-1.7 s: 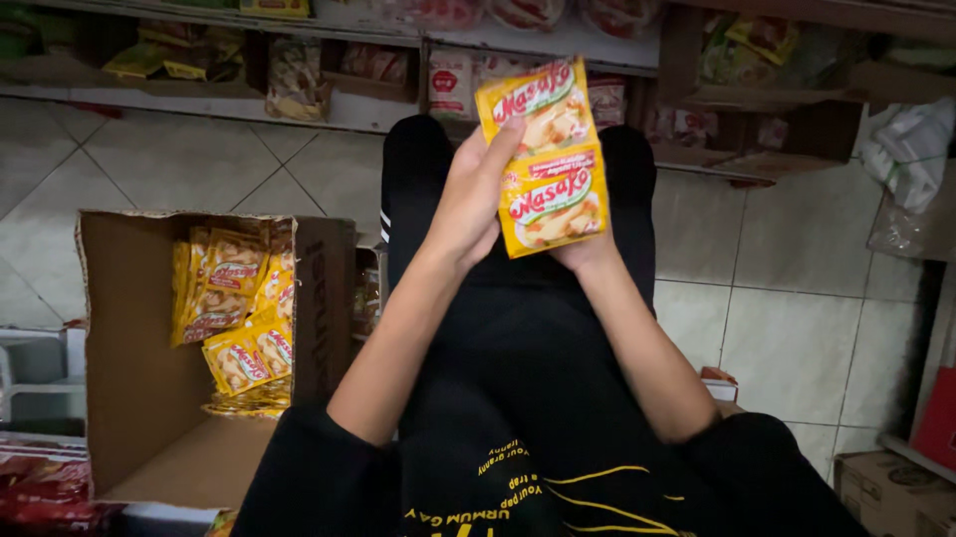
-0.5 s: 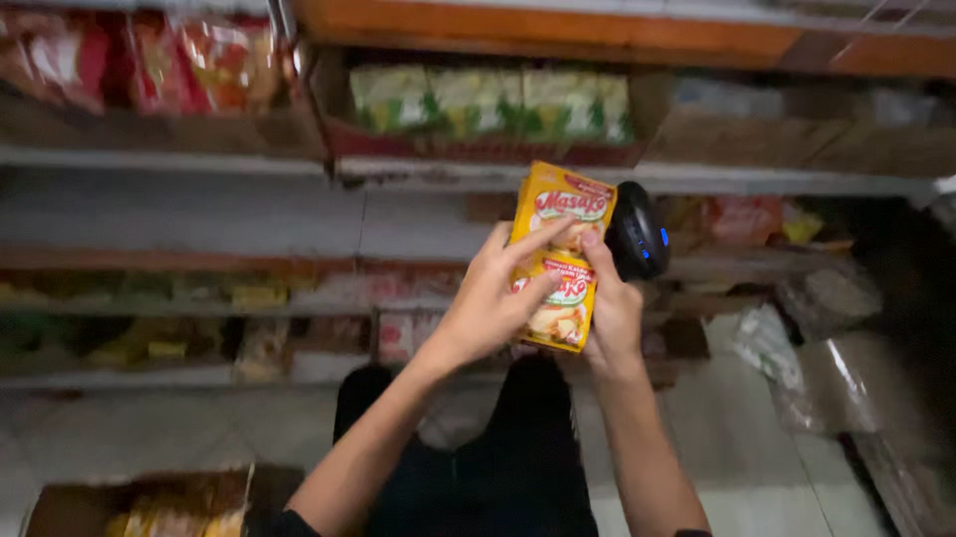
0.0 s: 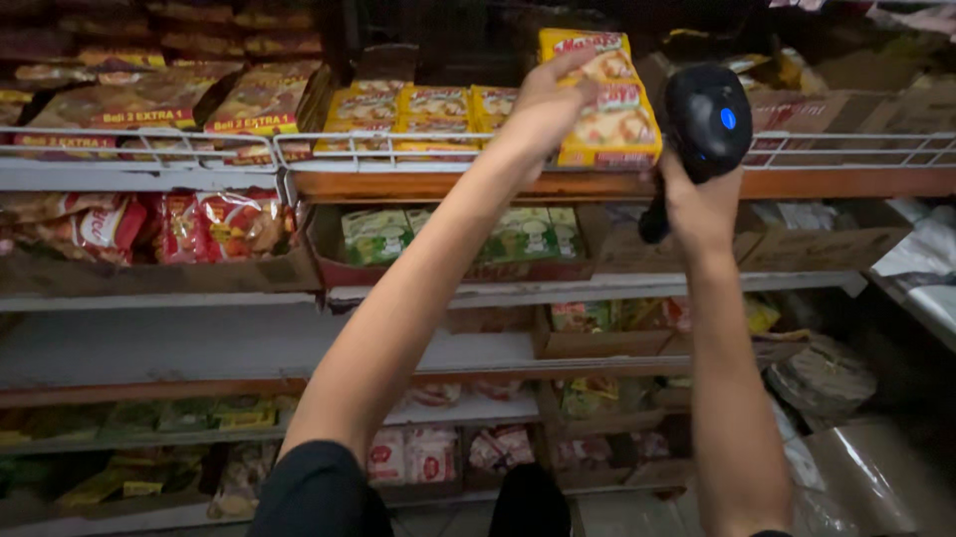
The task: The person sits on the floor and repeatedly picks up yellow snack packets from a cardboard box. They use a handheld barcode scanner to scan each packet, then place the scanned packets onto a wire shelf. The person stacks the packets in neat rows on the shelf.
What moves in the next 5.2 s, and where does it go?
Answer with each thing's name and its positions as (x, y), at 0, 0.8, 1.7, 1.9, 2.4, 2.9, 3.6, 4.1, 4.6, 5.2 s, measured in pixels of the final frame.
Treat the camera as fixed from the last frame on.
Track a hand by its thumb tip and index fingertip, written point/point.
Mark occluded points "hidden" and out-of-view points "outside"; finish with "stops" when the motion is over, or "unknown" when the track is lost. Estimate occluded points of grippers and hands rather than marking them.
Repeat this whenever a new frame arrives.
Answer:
black handheld barcode scanner: (705, 124) (663, 75) (662, 89) (661, 92) (635, 198) (374, 428) outside outside (339, 534) (400, 493)
strip of yellow Masako packets: (603, 98) (589, 74) (602, 115) (599, 115) (584, 109) hidden hidden hidden hidden hidden
left hand: (596, 86)/(593, 52) (580, 20)/(568, 8) (596, 97)/(597, 86) (607, 105)/(576, 79) (531, 178)/(536, 166) (303, 459)/(307, 449) outside outside outside outside/(354, 529)
right hand: (660, 144)/(665, 131) (635, 99)/(657, 89) (635, 108)/(656, 96) (633, 112)/(654, 98) (601, 218)/(629, 193) (361, 469)/(365, 458) outside outside outside outside/(386, 522)

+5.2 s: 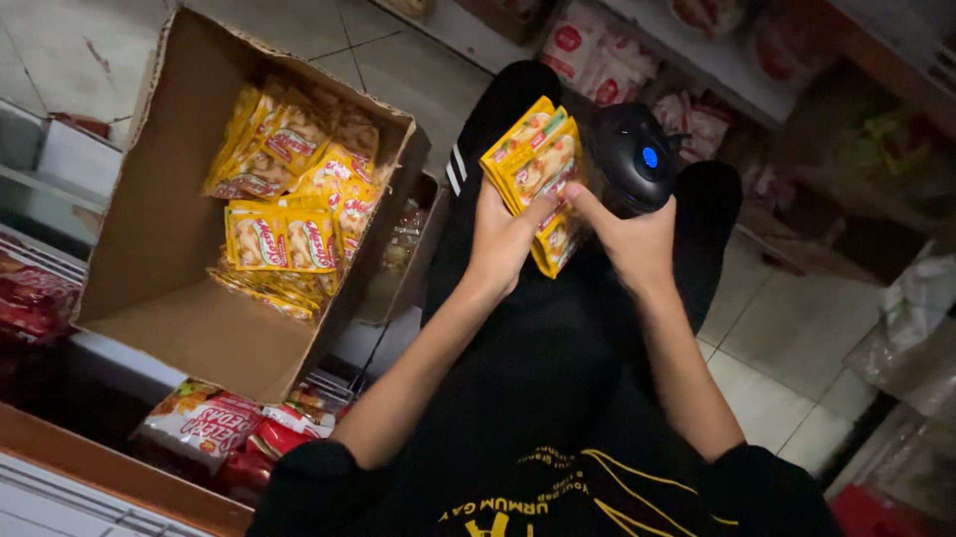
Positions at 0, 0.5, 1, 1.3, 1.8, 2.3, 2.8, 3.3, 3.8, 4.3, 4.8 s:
black handheld barcode scanner: (632, 155) (654, 148) (651, 144) (684, 162) (690, 221) (699, 173) (661, 171) (568, 186) (693, 82) (680, 49) (652, 55)
strip of yellow Masako packets: (538, 182) (571, 180) (572, 178) (556, 178) (530, 164) (559, 209) (552, 149) (467, 145) (530, 167) (552, 193) (557, 195)
left hand: (554, 196)/(536, 152) (596, 221)/(566, 175) (577, 206)/(560, 170) (509, 146)/(519, 136) (455, 66)/(478, 47) (582, 145)/(593, 157) (514, 88)/(545, 77) (427, 128)/(432, 97) (455, 172)/(436, 157) (494, 294)/(466, 251) (569, 144)/(566, 127)
right hand: (571, 192)/(590, 172) (596, 178)/(612, 160) (589, 187)/(604, 151) (629, 204)/(637, 172) (640, 264)/(647, 233) (635, 210)/(649, 180) (606, 216)/(617, 189) (538, 210)/(547, 206) (646, 129)/(660, 96) (628, 120)/(635, 85) (613, 124)/(617, 85)

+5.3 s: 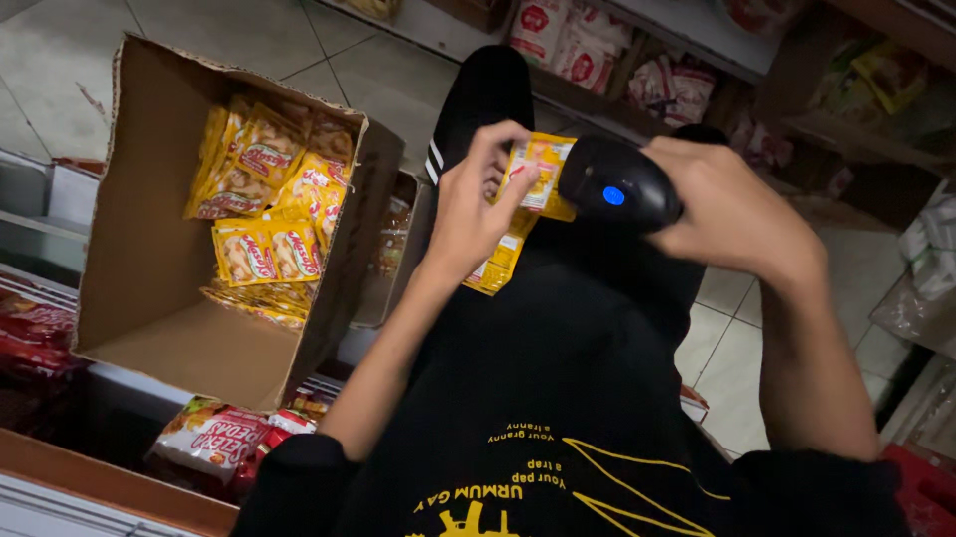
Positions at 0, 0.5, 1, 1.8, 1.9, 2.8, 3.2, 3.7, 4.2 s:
black handheld barcode scanner: (617, 186) (615, 205) (629, 149) (595, 204) (591, 207) (644, 128) (619, 86) (595, 191) (604, 165)
strip of yellow Masako packets: (530, 201) (530, 201) (527, 186) (519, 176) (517, 176) (511, 158) (516, 162) (515, 166) (515, 156)
left hand: (536, 170)/(523, 135) (536, 174)/(523, 133) (528, 211)/(518, 136) (520, 180)/(508, 140) (519, 178)/(512, 138) (516, 187)/(510, 128) (514, 172)/(506, 133) (517, 176)/(512, 140) (527, 169)/(517, 117)
right hand: (649, 227)/(628, 173) (651, 251)/(626, 188) (597, 203)/(588, 171) (648, 239)/(611, 187) (644, 244)/(607, 192) (608, 201)/(581, 141) (598, 150)/(616, 84) (644, 232)/(606, 175) (589, 224)/(580, 170)

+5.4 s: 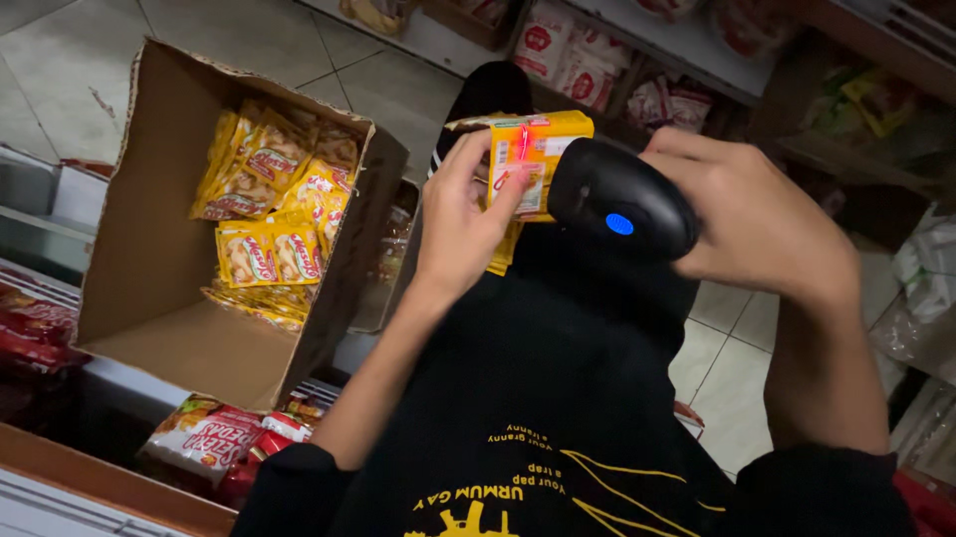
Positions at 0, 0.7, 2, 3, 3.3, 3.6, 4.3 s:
black handheld barcode scanner: (621, 198) (623, 182) (609, 215) (642, 137) (620, 209) (610, 214) (624, 199)
strip of yellow Masako packets: (530, 169) (530, 170) (526, 168) (544, 181) (538, 189) (534, 187) (544, 184)
left hand: (527, 171)/(514, 138) (524, 168)/(522, 132) (531, 198)/(532, 161) (541, 192)/(541, 164) (542, 194)/(542, 166) (536, 197)/(540, 175) (545, 193)/(549, 157)
right hand: (655, 245)/(635, 181) (606, 237)/(596, 189) (651, 252)/(621, 198) (604, 194)/(603, 159) (650, 247)/(629, 197) (654, 255)/(623, 198) (609, 255)/(609, 190)

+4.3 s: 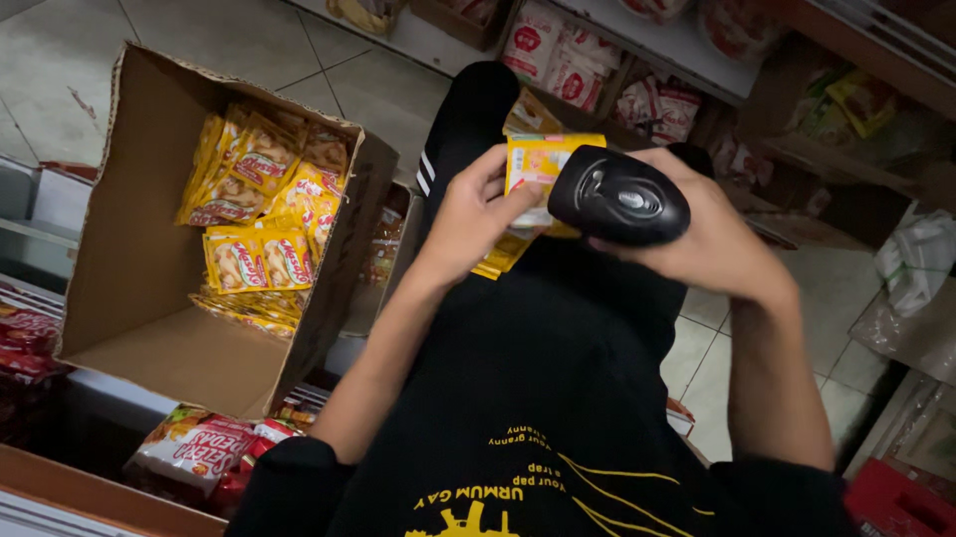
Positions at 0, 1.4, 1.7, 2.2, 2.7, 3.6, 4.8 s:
black handheld barcode scanner: (618, 197) (639, 212) (652, 170) (750, 101) (763, 170) (841, 110) (790, 167)
strip of yellow Masako packets: (538, 182) (545, 186) (552, 180) (599, 161) (661, 125) (695, 115) (664, 125)
left hand: (539, 191)/(543, 155) (550, 187)/(550, 160) (551, 204)/(554, 153) (589, 178)/(590, 145) (661, 121)/(666, 91) (684, 180)/(693, 99) (660, 140)/(662, 88)
right hand: (604, 253)/(603, 188) (637, 265)/(640, 202) (607, 221)/(611, 181) (677, 163)/(686, 120) (799, 227)/(786, 159) (764, 167)/(772, 110) (798, 220)/(815, 143)

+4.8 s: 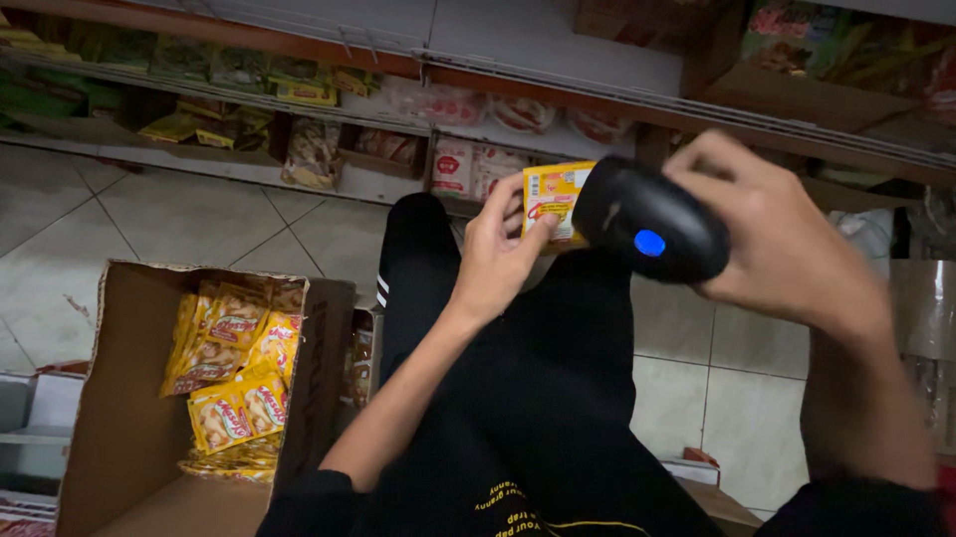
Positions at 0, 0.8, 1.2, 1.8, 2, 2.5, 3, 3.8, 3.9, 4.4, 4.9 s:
black handheld barcode scanner: (650, 221) (700, 164) (662, 231) (646, 259) (637, 242) (652, 203) (649, 242) (644, 239) (647, 228) (653, 205) (633, 271)
strip of yellow Masako packets: (554, 204) (591, 221) (570, 243) (561, 232) (556, 229) (569, 235) (561, 262) (560, 237) (563, 240) (564, 246) (554, 243)
left hand: (554, 217)/(544, 176) (561, 232)/(558, 189) (559, 235)/(550, 198) (551, 232)/(543, 196) (548, 232)/(540, 193) (556, 249)/(553, 209) (554, 247)/(553, 226) (554, 244)/(553, 206) (557, 259)/(552, 199) (552, 245)/(549, 211) (548, 248)/(542, 212)
right hand: (673, 260)/(659, 199) (658, 209)/(650, 184) (689, 269)/(673, 227) (683, 295)/(660, 247) (635, 288)/(627, 236) (617, 253)/(617, 220) (668, 276)/(656, 239) (626, 287)/(621, 245) (620, 277)/(611, 241) (636, 255)/(632, 218) (663, 303)/(653, 267)

